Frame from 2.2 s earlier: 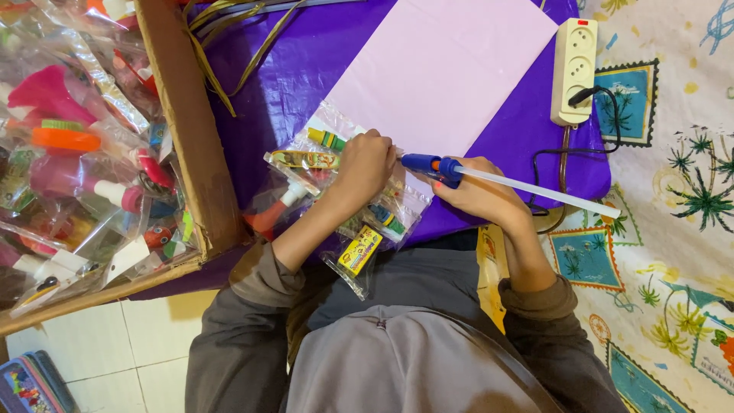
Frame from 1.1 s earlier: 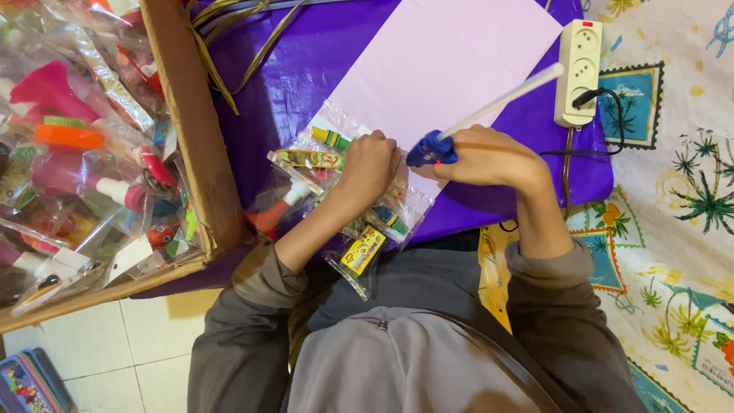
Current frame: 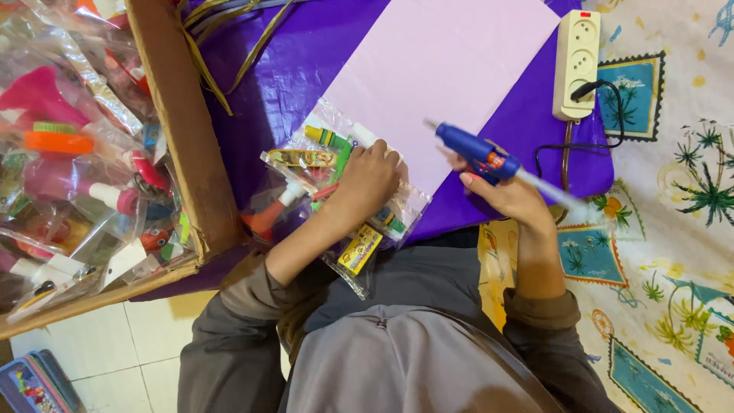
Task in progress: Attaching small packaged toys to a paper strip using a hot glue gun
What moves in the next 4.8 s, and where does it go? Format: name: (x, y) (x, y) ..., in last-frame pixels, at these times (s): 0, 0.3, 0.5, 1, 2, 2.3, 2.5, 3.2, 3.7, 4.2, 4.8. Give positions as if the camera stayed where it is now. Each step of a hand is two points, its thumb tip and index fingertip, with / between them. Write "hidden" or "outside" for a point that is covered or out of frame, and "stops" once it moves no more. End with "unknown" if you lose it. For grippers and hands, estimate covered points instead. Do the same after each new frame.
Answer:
blue hot glue gun: (477, 151) (465, 151) (460, 154) (465, 145) stops
packet with pink toy strainer: (350, 178) (350, 177) (348, 175) (368, 175) (363, 179) stops
left hand: (395, 176)/(390, 161) (394, 175)/(393, 159) (395, 178)/(394, 161) (383, 137)/(373, 137) (375, 150)/(370, 136) (376, 151)/(370, 135) (375, 152)/(371, 139) (375, 151)/(373, 142) (379, 150)/(371, 141) (397, 159)/(388, 151) (378, 146)/(376, 128)
right hand: (450, 175)/(449, 156) (463, 179)/(465, 149) (486, 174)/(472, 146) (494, 164)/(477, 129) (426, 180)/(402, 163) (425, 182)/(402, 163) (424, 186)/(404, 165) (405, 148)/(405, 152) (429, 164)/(428, 163) (444, 169)/(451, 173) (396, 180)/(396, 174)

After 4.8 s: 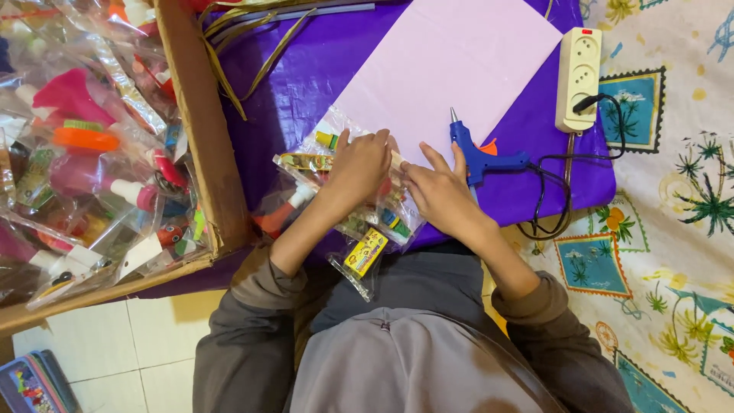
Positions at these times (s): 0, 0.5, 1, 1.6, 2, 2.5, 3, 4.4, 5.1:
left hand: (388, 150)/(386, 133) (360, 141)/(368, 131) (330, 167)/(327, 175) (394, 149)/(379, 149) (389, 152)/(373, 157) (394, 156)/(387, 147) (462, 243)/(464, 234) (457, 237)/(443, 221) (457, 235)/(443, 223)
right hand: (405, 183)/(405, 177) (407, 182)/(409, 181) (435, 201)/(441, 205) (411, 178)/(402, 169) (414, 186)/(402, 167) (408, 194)/(403, 166) (422, 203)/(417, 156) (417, 195)/(409, 153) (412, 196)/(395, 163)

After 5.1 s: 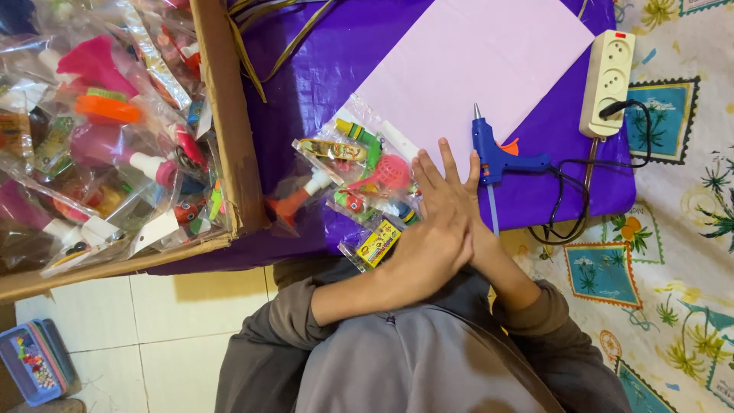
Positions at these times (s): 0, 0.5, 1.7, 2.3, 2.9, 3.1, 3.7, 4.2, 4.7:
packet with white, red and black toy: hidden hidden hidden hidden hidden hidden (79, 69) (79, 69) (97, 129)
cardboard box of packaged toys: (124, 135) (124, 135) (124, 135) (124, 135) (124, 135) (143, 141) (153, 132) (144, 146) (122, 149)
left hand: (476, 237)/(461, 224) (456, 207)/(446, 195) (412, 155)/(405, 154) (391, 175)/(388, 153) (179, 240)/(178, 226) (91, 248)/(119, 240) (150, 254)/(164, 250) (169, 256)/(177, 248) (156, 256)/(165, 245)
right hand: (429, 194)/(413, 160) (432, 187)/(410, 162) (433, 190)/(425, 158) (424, 186)/(425, 177) (231, 143)/(199, 135) (131, 98)/(68, 57) (102, 219)/(2, 174) (146, 140)/(28, 130) (84, 94)/(7, 77)

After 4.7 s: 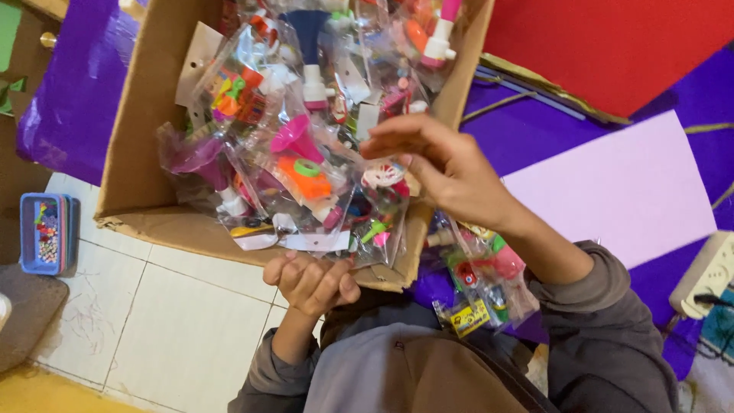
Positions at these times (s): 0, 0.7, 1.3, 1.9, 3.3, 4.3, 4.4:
packet with white, red and black toy: (384, 176) (538, 321) (494, 241) (512, 274) hidden hidden hidden
cardboard box of packaged toys: (292, 132) (287, 131) (287, 131) (287, 131) (291, 156) (266, 160) (266, 159)
left hand: (346, 276)/(346, 264) (516, 327)/(504, 279) (503, 259)/(495, 239) (510, 297)/(502, 273) (298, 277)/(309, 256) (285, 276)/(300, 252) (285, 277)/(300, 253)
right hand: (405, 156)/(373, 128) (578, 309)/(575, 277) (508, 325)/(519, 269) (532, 333)/(533, 267) (343, 191)/(310, 193) (355, 176)/(359, 182) (365, 181)/(364, 188)

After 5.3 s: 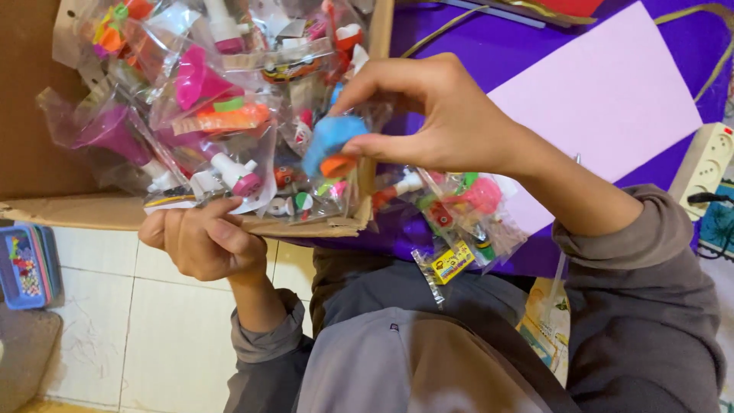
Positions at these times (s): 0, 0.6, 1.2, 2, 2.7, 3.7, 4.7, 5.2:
blue hot glue gun: (578, 162) (578, 162) (578, 162) (578, 162) (583, 218) (568, 205) (562, 206) (558, 204)
packet with blue and orange toy camera: (334, 146) (519, 208) (534, 257) (579, 259) (542, 285) (501, 282) stops
cardboard box of packaged toys: (189, 112) (249, 79) stops
left hand: (201, 226)/(237, 204) (517, 208)/(514, 166) (549, 246)/(543, 204) (572, 244)/(592, 230) (545, 266)/(568, 258) (518, 260)/(522, 221) (521, 255)/(519, 227) (520, 254)/(517, 226)
right hand: (345, 150)/(336, 117) (517, 230)/(513, 166) (543, 278)/(553, 290) (614, 239)/(597, 236) (597, 238)/(602, 209) (562, 221)/(571, 202) (561, 223)/(565, 203) (557, 221)/(561, 199)

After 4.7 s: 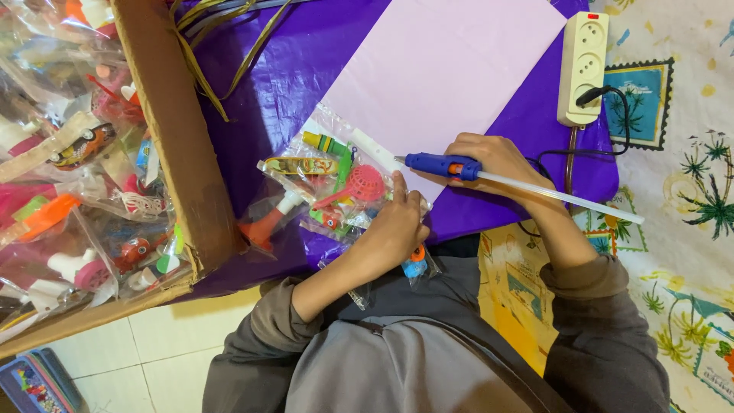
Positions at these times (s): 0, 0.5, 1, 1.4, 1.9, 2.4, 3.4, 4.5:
blue hot glue gun: (444, 166) (443, 165) (443, 165) (444, 167) (445, 170) (448, 171) (443, 166) (463, 157)
packet with blue and orange toy camera: (415, 262) (414, 259) (414, 259) (413, 257) (413, 260) (415, 260) (416, 260) (420, 200)
left hand: (419, 231)/(413, 202) (418, 230)/(412, 201) (416, 229)/(412, 201) (416, 228)/(411, 200) (417, 230)/(411, 203) (418, 230)/(413, 204) (420, 231)/(416, 205) (408, 177)/(411, 157)
right hand: (449, 184)/(444, 162) (447, 182)/(442, 159) (447, 183)/(442, 160) (450, 184)/(442, 162) (449, 187)/(444, 168) (453, 187)/(447, 170) (446, 183)/(455, 177) (428, 184)/(437, 179)

